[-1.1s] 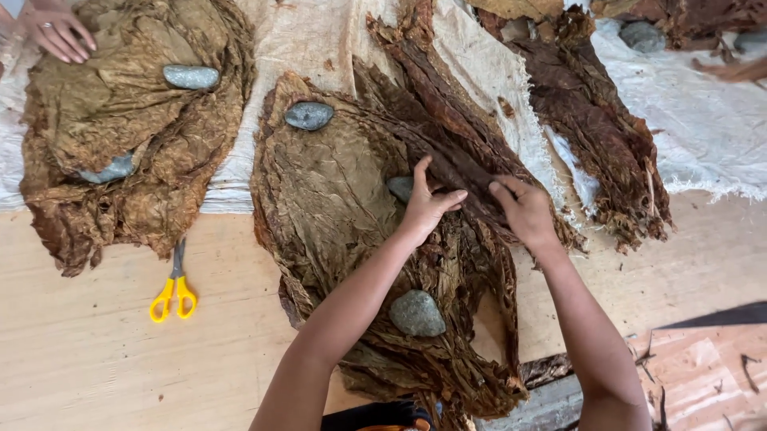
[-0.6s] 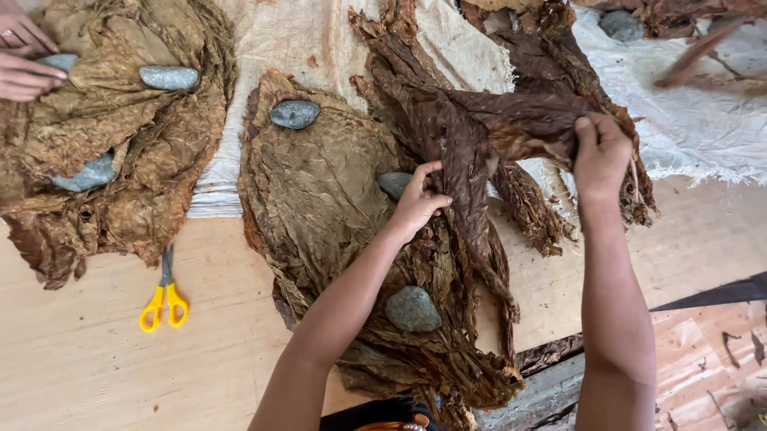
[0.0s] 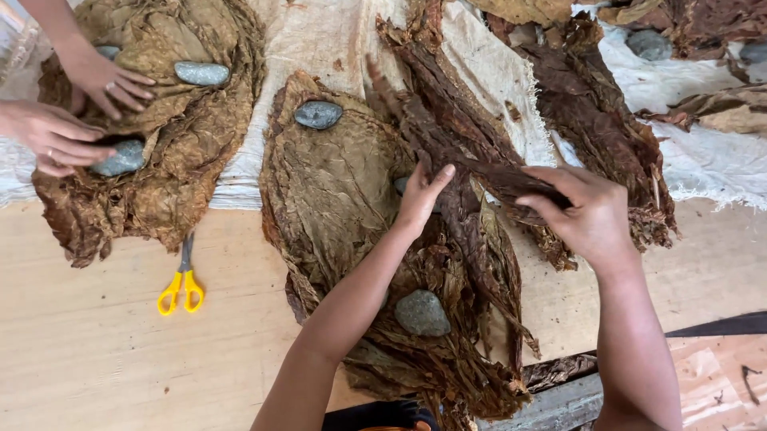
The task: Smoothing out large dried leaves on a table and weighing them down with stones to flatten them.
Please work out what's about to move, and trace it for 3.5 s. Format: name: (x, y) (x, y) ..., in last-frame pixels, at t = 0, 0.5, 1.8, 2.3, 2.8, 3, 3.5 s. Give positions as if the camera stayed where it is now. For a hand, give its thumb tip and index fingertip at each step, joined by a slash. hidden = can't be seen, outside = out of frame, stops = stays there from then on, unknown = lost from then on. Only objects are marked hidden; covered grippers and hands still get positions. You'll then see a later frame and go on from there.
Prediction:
dark reddish-brown dried leaf: (461, 170) (446, 156) (449, 205) (414, 214) (424, 206) (426, 209) (418, 209)
long olive-brown dried leaf: (494, 245) (494, 245) (494, 245) (489, 214) (523, 189) (483, 213) (498, 188)
left hand: (451, 168)/(433, 151) (439, 173)/(424, 162) (422, 155)/(400, 168) (405, 151)/(412, 166) (414, 159)/(430, 159) (410, 162)/(418, 161) (405, 160)/(410, 157)
right hand: (519, 198)/(530, 170) (611, 112)/(617, 110) (460, 276)/(463, 259) (470, 260)/(495, 241) (551, 196)/(540, 192) (479, 251)/(478, 233) (513, 230)/(534, 218)

